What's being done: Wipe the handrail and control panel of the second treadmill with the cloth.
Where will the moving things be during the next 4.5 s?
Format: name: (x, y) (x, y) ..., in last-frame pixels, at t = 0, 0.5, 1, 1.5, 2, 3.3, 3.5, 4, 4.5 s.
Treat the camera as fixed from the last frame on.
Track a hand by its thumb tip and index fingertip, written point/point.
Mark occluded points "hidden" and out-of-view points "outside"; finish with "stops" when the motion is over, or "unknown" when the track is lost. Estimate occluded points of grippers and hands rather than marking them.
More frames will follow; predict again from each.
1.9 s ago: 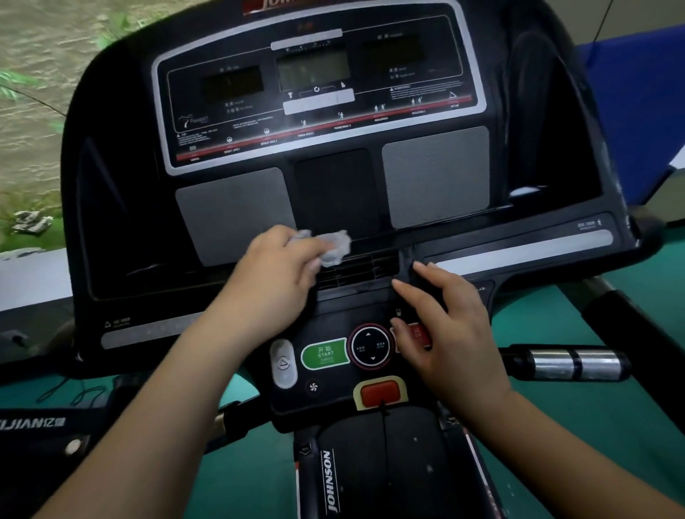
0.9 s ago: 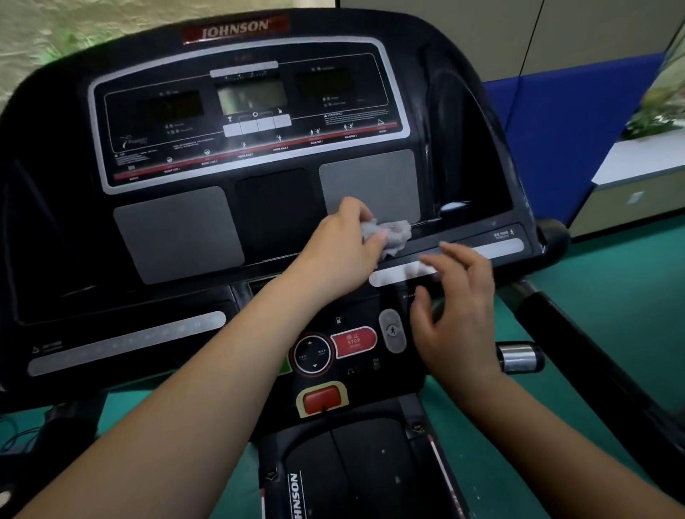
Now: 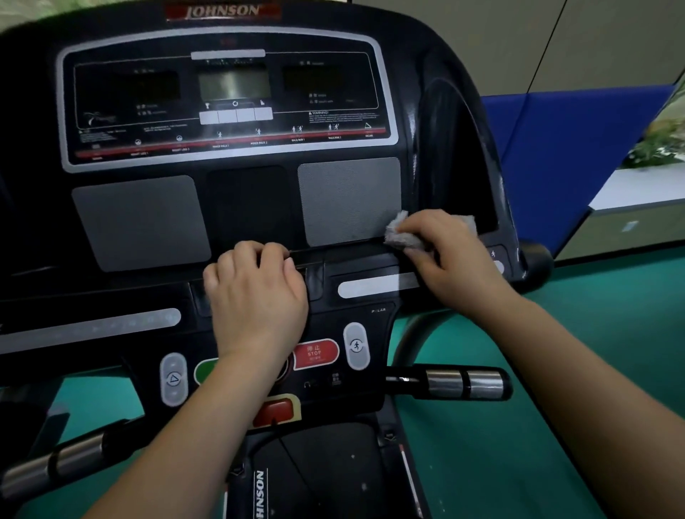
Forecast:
small gray cloth: (411, 233) (508, 210) (494, 207) (464, 103) (400, 17) (437, 129) (438, 161) (438, 163) (432, 212)
left hand: (283, 265)/(281, 262) (301, 256)/(299, 254) (302, 256)/(300, 259) (309, 254)/(304, 259) stops
right hand: (408, 247)/(399, 231) (524, 228)/(505, 202) (491, 215)/(490, 203) (465, 115)/(460, 96) (404, 32)/(396, 9) (436, 141)/(437, 129) (439, 168)/(438, 153) (437, 172)/(434, 158) (430, 214)/(427, 202)

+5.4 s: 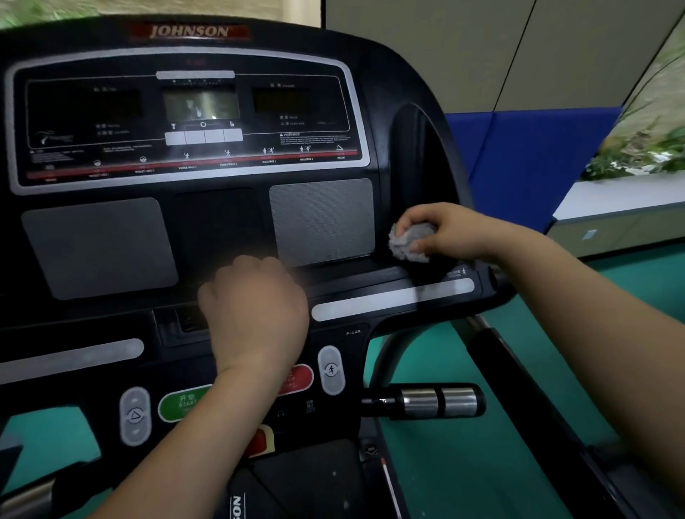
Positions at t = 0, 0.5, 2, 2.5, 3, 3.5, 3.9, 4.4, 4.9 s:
small gray cloth: (411, 242) (411, 225) (388, 257) (392, 268) (469, 267) (437, 300) (485, 376) (369, 386) (487, 461)
right hand: (410, 250)/(396, 242) (424, 233)/(412, 221) (392, 271)/(382, 256) (391, 281)/(387, 265) (465, 283)/(467, 260) (442, 315)/(429, 292) (482, 381)/(477, 364) (367, 410)/(371, 386) (501, 448)/(484, 440)

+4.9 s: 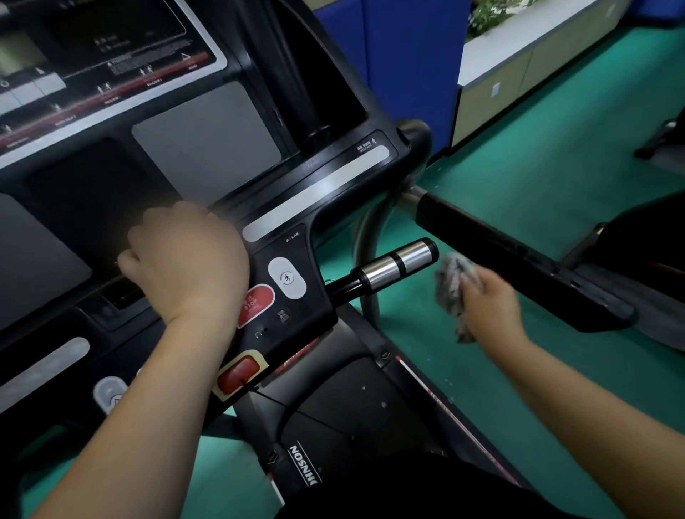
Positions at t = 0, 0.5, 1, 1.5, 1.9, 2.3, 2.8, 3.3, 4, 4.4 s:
small gray cloth: (455, 291) (351, 339) (360, 347) (348, 278) (351, 281) (357, 274) (372, 249) (429, 248) (352, 331) (352, 340)
right hand: (462, 275)/(447, 276) (350, 318)/(340, 314) (364, 328)/(352, 317) (345, 296)/(351, 275) (355, 280)/(355, 275) (364, 272)/(362, 272) (357, 237)/(386, 254) (436, 230)/(421, 233) (344, 307)/(338, 314) (348, 318)/(336, 314)

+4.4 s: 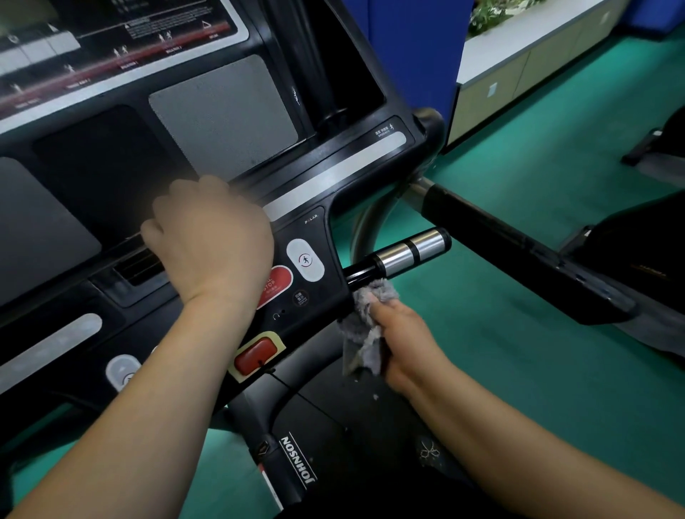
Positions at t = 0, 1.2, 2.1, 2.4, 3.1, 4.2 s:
small gray cloth: (366, 326) (541, 327) (488, 211) (538, 241) (439, 186) (459, 242)
left hand: (237, 204)/(217, 196) (506, 280)/(502, 281) (497, 203)/(491, 214) (558, 248)/(548, 252) (448, 193)/(435, 183) (483, 239)/(465, 231)
right hand: (362, 305)/(351, 300) (585, 321)/(578, 302) (620, 311)/(633, 296) (615, 313)/(628, 299) (617, 313)/(628, 299) (610, 306)/(633, 296)

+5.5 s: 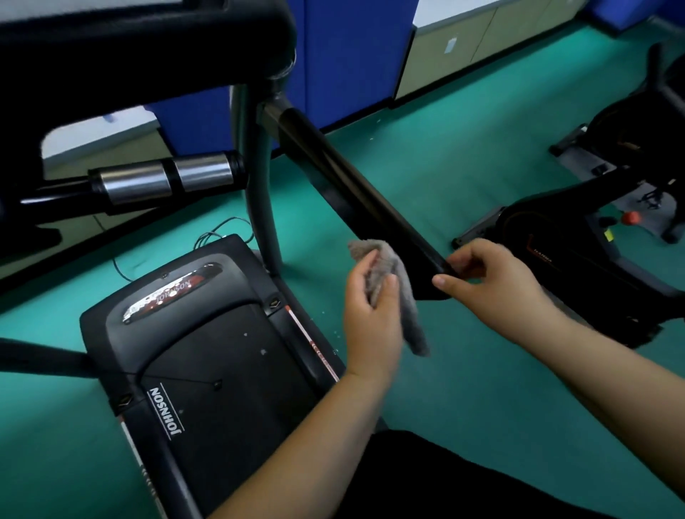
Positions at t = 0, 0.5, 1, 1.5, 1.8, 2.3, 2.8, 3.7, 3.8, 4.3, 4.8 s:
small gray cloth: (390, 284) (412, 247) (462, 223) (418, 234) (412, 243) (377, 208) (329, 143) (350, 188) (369, 210) (399, 262) (374, 254)
left hand: (393, 276)/(381, 250) (382, 212)/(414, 234) (423, 232)/(386, 213) (421, 234)/(394, 212) (434, 234)/(395, 213) (417, 235)/(393, 212) (420, 231)/(390, 208) (423, 233)/(396, 208) (424, 233)/(400, 206) (412, 237)/(389, 215) (422, 238)/(391, 215)
right hand: (433, 276)/(451, 265) (393, 263)/(391, 215) (484, 194)/(459, 186) (423, 240)/(412, 212) (419, 244)/(406, 217) (385, 216)/(369, 186) (336, 150)/(316, 132) (360, 187)/(339, 185) (375, 211)/(358, 211) (405, 262)/(384, 252) (368, 202)/(345, 201)

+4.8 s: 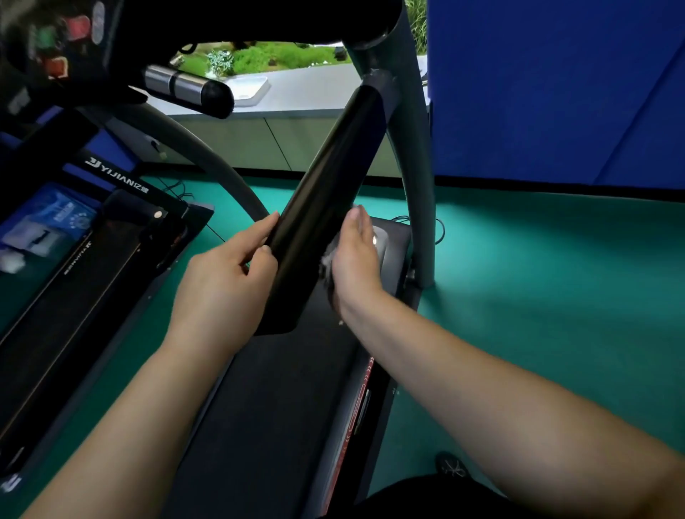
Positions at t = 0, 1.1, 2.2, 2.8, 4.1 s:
small gray cloth: (329, 270) (319, 295) (322, 293) (380, 132) (242, 285)
left hand: (260, 247)/(279, 209) (261, 248)/(280, 210) (261, 248)/(281, 208) (263, 247)/(277, 207) (286, 357)/(248, 300)
right hand: (351, 211)/(357, 204) (337, 242)/(314, 248) (341, 248)/(306, 271) (384, 105)/(393, 100) (248, 322)/(234, 287)

